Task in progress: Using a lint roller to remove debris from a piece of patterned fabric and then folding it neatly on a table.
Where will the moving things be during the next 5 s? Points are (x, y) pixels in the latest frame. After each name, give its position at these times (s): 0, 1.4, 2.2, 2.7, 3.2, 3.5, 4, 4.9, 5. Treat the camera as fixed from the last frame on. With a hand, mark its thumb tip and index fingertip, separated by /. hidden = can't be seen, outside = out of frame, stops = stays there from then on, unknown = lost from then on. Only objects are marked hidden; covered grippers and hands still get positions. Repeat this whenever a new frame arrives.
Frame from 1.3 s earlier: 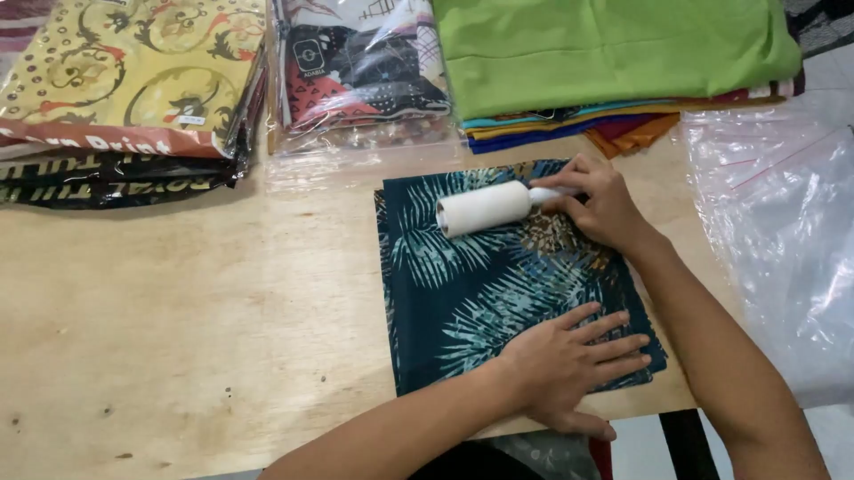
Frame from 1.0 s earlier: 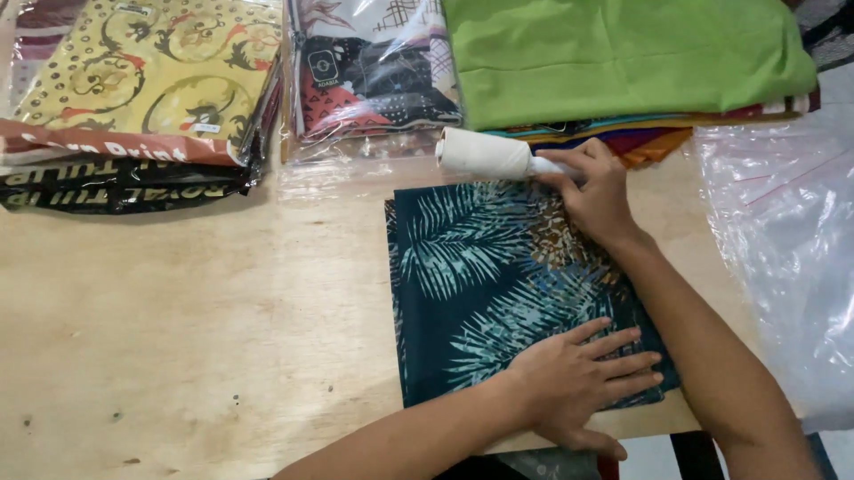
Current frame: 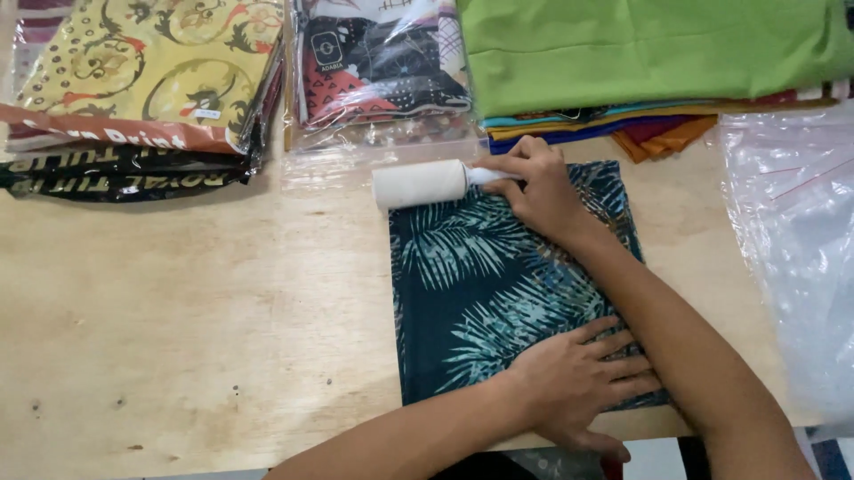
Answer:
white lint roller: (432, 181) (486, 332) (558, 285) (646, 356) (645, 337) (756, 347) (840, 284) (852, 307) (852, 307)
teal leaf-patterned folded fabric: (523, 287) (523, 287) (523, 287) (523, 287) (523, 287) (523, 287) (519, 283) (761, 124) (777, 156)
left hand: (622, 450)/(667, 380) (502, 208)/(504, 127) (531, 192)/(536, 131) (537, 190)/(580, 132) (594, 208)/(619, 188) (603, 210)/(622, 166) (427, 208)/(393, 173) (452, 9)/outside (417, 154)/(466, 141)
right hand: (487, 180)/(476, 157) (547, 319)/(532, 303) (612, 287)/(601, 265) (706, 356)/(697, 332) (694, 338)/(683, 317) (807, 380)/(803, 347) (735, 258)/(779, 233) outside outside

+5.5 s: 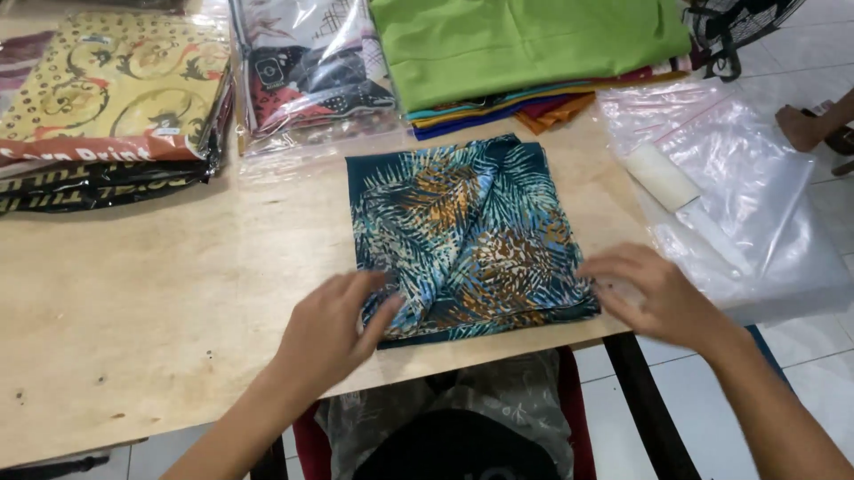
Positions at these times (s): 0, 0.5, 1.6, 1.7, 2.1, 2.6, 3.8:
white lint roller: (678, 195) (678, 195) (675, 191) (679, 190) (519, 181) (549, 169) (504, 240)
left hand: (402, 304)/(387, 284) (425, 200)/(420, 187) (416, 292)/(406, 227) (415, 282)/(399, 216) (414, 224)/(399, 170) (420, 243)/(397, 169) (441, 294)/(416, 188)
right hand: (598, 294)/(575, 277) (551, 293)/(549, 265) (697, 227)/(719, 228) (701, 225)/(720, 231) (522, 234)/(546, 248) (546, 216)/(574, 223) (510, 303)/(531, 309)

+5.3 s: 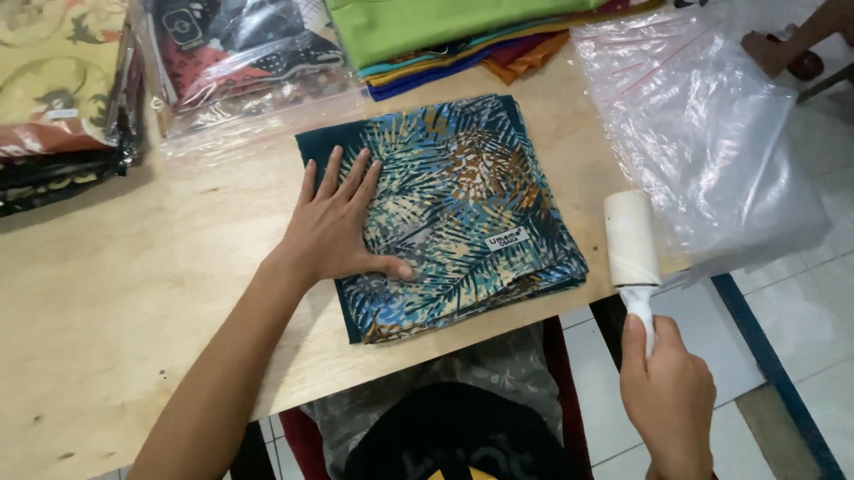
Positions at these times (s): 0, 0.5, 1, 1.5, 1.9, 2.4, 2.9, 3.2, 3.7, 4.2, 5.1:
white lint roller: (634, 257) (440, 284) (385, 364) (467, 127) (387, 228) (308, 96) (404, 247) (395, 172) (379, 76) (442, 191) (470, 161)
left hand: (411, 277)/(379, 159) (461, 192)/(480, 151) (459, 189)/(474, 146) (502, 379)/(498, 305) (466, 319)/(472, 284) (477, 319)/(470, 280) (461, 315)/(469, 281) (466, 315)/(472, 281) (463, 319)/(472, 288) (466, 318)/(475, 283) (465, 318)/(473, 279)
right hand: (634, 321)/(640, 340) (459, 357)/(476, 307) (441, 414)/(433, 368) (492, 176)/(518, 150) (420, 212)/(432, 189) (347, 99)/(375, 89) (441, 233)/(463, 219) (424, 152)/(452, 153) (416, 78)/(439, 99) (479, 144)/(499, 164) (510, 115)/(525, 142)

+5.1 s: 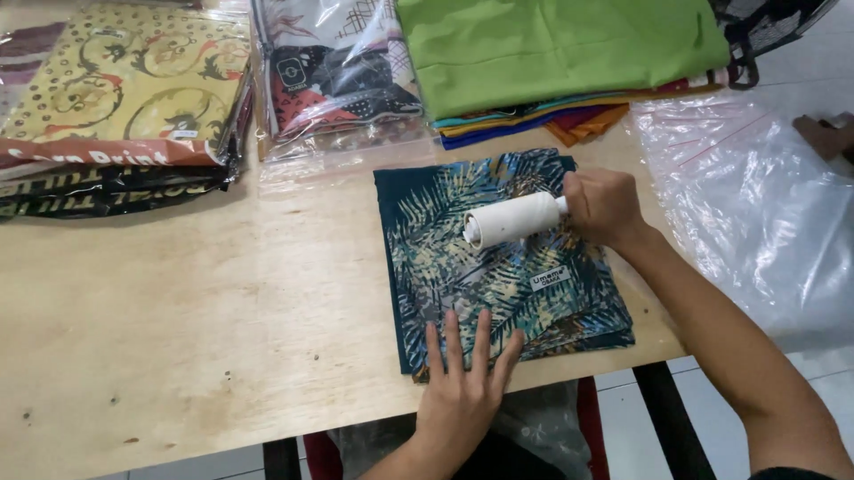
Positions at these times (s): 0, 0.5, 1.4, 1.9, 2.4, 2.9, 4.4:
white lint roller: (524, 216) (545, 214) (550, 216) (572, 187) (560, 166) (543, 152) (618, 318)
left hand: (509, 368)/(523, 330) (577, 401)/(628, 337) (584, 403)/(625, 341) (574, 403)/(626, 339) (577, 400)/(624, 339) (604, 390)/(647, 337) (482, 172)/(522, 166)
right hand: (569, 179)/(580, 205) (583, 179)/(591, 207) (577, 160)/(593, 186) (597, 141)/(606, 171) (604, 132)/(607, 165) (593, 129)/(601, 169) (664, 274)/(675, 305)

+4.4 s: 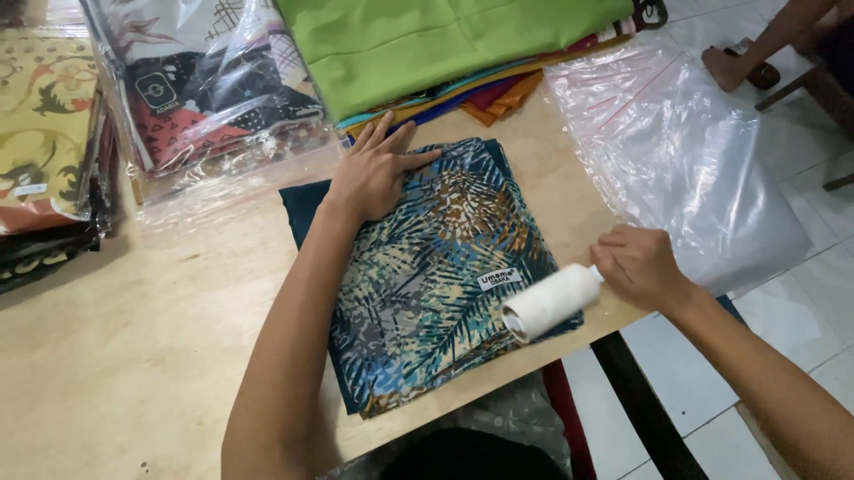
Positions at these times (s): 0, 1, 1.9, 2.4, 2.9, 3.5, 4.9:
white lint roller: (562, 296) (454, 192) (488, 253) (394, 183) (429, 264) (458, 275) (473, 324)
left hand: (400, 167)/(441, 154) (404, 164)/(363, 81) (367, 141)/(333, 72) (346, 179)/(300, 94) (349, 180)/(299, 90) (333, 152)/(287, 84) (333, 176)/(292, 85)
right hand: (598, 246)/(613, 272) (488, 158)/(506, 182) (538, 220)/(553, 237) (429, 153)/(448, 170) (464, 227)/(484, 238) (501, 239)/(512, 251) (515, 279)/(520, 286)

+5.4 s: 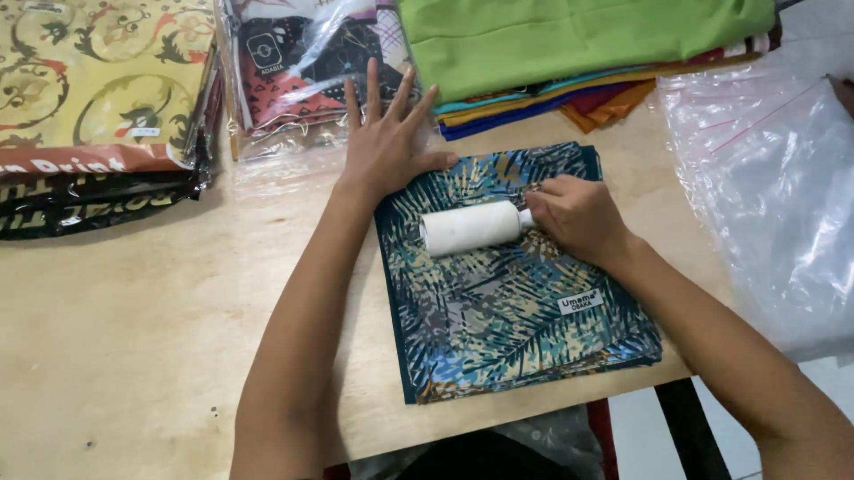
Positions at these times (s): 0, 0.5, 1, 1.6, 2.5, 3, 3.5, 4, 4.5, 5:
white lint roller: (484, 225) (578, 414) (616, 161) (647, 298) (639, 193) (669, 286) (646, 261) (697, 338) (599, 227) (646, 382)
left hand: (461, 162)/(438, 86) (459, 155)/(439, 84) (521, 158)/(559, 153) (526, 159)/(567, 150) (555, 168)/(578, 153) (562, 166)/(583, 149) stops
right hand: (529, 199)/(545, 211) (622, 364)/(632, 367) (672, 141)/(683, 177) (697, 260)/(707, 283) (699, 170)/(711, 213) (730, 251)/(724, 271) (705, 242)/(693, 264) (760, 293)/(750, 319) (655, 206)/(669, 237) (698, 332)/(713, 355)

